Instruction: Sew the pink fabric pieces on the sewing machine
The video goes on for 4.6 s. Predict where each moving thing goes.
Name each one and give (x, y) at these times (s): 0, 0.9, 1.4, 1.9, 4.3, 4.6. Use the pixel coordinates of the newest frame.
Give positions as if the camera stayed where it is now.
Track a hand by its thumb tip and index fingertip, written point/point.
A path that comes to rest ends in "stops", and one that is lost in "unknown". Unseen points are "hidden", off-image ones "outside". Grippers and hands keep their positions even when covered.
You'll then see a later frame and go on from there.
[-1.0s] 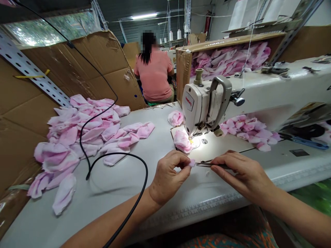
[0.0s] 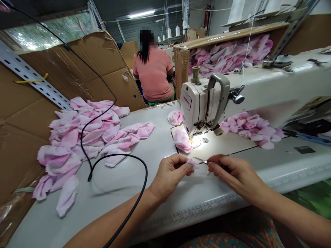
small pink fabric piece: (192, 163) (189, 161) (200, 154) (193, 144) (192, 142) (192, 145)
metal tweezers: (204, 162) (202, 164) (208, 157) (198, 147) hidden hidden
rounded pink plush fabric piece: (183, 141) (183, 141) (184, 138) (187, 142) (180, 134) (181, 135)
left hand: (197, 165)/(195, 166) (192, 155)/(192, 159) (189, 145)/(187, 145) (188, 141)/(186, 145) (189, 144)/(192, 144) (190, 144)/(193, 143)
right hand: (211, 165)/(206, 166) (208, 167)/(207, 174) (210, 162)/(213, 169) (199, 154)/(202, 157) unknown

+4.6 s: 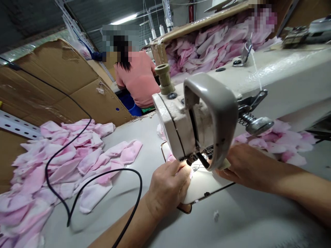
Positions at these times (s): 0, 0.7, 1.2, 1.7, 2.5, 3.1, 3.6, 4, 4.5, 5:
small pink fabric piece: (191, 172) hidden hidden hidden hidden (195, 166) (190, 170) stops
metal tweezers: hidden (201, 170) (202, 168) (201, 166) (201, 164) (201, 168) (198, 177) (202, 176) stops
rounded pink plush fabric piece: (174, 161) (173, 161) (173, 160) (172, 159) (173, 158) (181, 168) (182, 168) (183, 165) (180, 161) (179, 161)
left hand: (187, 173)/(192, 170) (189, 175)/(195, 171) (186, 177)/(193, 171) (185, 176)/(192, 174) (183, 177)/(192, 172) (168, 170)/(179, 170) (181, 175)/(181, 182) (187, 177)/(192, 176) (187, 175)/(189, 180) (187, 175)/(183, 185)
right hand: (221, 165)/(221, 170) (215, 168)/(221, 175) (212, 169)/(217, 177) (211, 162)/(205, 162) (214, 165)/(208, 162) (211, 163)/(216, 169) (212, 171)/(217, 183) (216, 171)/(223, 183) (214, 169)/(223, 182) (212, 168)/(220, 177)

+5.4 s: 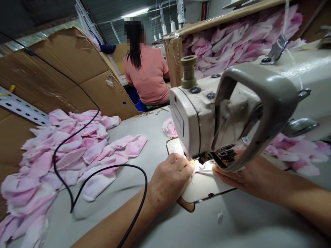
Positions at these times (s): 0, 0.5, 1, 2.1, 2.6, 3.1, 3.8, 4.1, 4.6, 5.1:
small pink fabric piece: (198, 167) (198, 166) (195, 168) (200, 167) (200, 165) (198, 165) (196, 173) (199, 179) stops
metal tweezers: (207, 171) (208, 168) hidden hidden (207, 167) (203, 165) hidden hidden hidden hidden
rounded pink plush fabric piece: (186, 157) (186, 159) (189, 165) (180, 156) (178, 154) (179, 157) (189, 170) (190, 165) stops
left hand: (191, 172)/(187, 179) (188, 169)/(189, 175) (191, 171)/(190, 174) (189, 176)/(198, 172) (189, 178)/(195, 173) (187, 175)/(193, 176) (184, 166)/(183, 175) (204, 188)/(196, 178) (195, 173)/(196, 175) (187, 168)/(191, 171)
right hand: (219, 167)/(221, 174) (218, 164)/(222, 169) (204, 166)/(222, 179) unknown

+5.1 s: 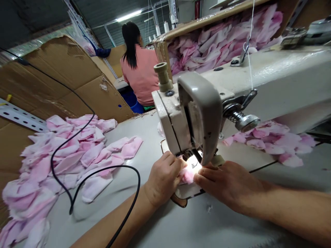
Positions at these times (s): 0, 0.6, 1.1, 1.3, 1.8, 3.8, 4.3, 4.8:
small pink fabric piece: (188, 176) (192, 177) (192, 176) (190, 175) (189, 173) (189, 171) (187, 170) (185, 169)
metal tweezers: hidden hidden hidden hidden hidden (200, 164) (199, 166) (195, 169)
rounded pink plush fabric piece: (182, 163) (173, 161) (173, 159) (172, 158) (181, 163) (170, 155) (174, 157) (178, 161)
left hand: (180, 167)/(184, 169) (185, 183)/(195, 172) (183, 180)/(195, 172) (182, 176)/(192, 174) (182, 166)/(182, 169) (180, 172)/(187, 170) (179, 168)/(182, 172) (178, 173)/(187, 172)
right hand: (206, 179)/(202, 184) (208, 176)/(204, 186) (204, 166)/(210, 176) (208, 169)/(213, 181) (209, 173)/(210, 182) (214, 158)/(215, 162) (210, 161)/(212, 165) (202, 164)/(206, 172)

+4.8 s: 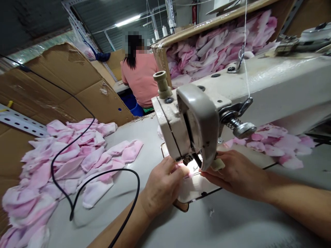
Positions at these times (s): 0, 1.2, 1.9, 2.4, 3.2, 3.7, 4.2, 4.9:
rounded pink plush fabric piece: (179, 165) (179, 165) (181, 168) (183, 170) (180, 171) (181, 175) (179, 170) hidden
left hand: (179, 177)/(188, 175) (182, 172)/(186, 172) (187, 172)/(182, 179) (190, 175)/(183, 180) (182, 171)/(185, 172) (183, 174)/(181, 177) (177, 169)/(180, 164) unknown
right hand: (203, 167)/(207, 175) (208, 162)/(214, 170) (215, 162)/(216, 166) (210, 165)/(212, 170) (206, 167)/(211, 176) (207, 170)/(212, 177) stops

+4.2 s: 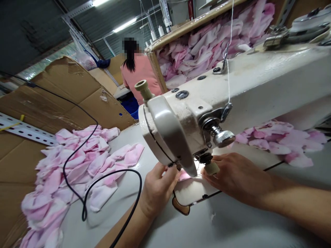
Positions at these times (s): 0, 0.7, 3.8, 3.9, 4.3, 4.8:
rounded pink plush fabric piece: (179, 173) hidden (171, 163) (171, 163) stops

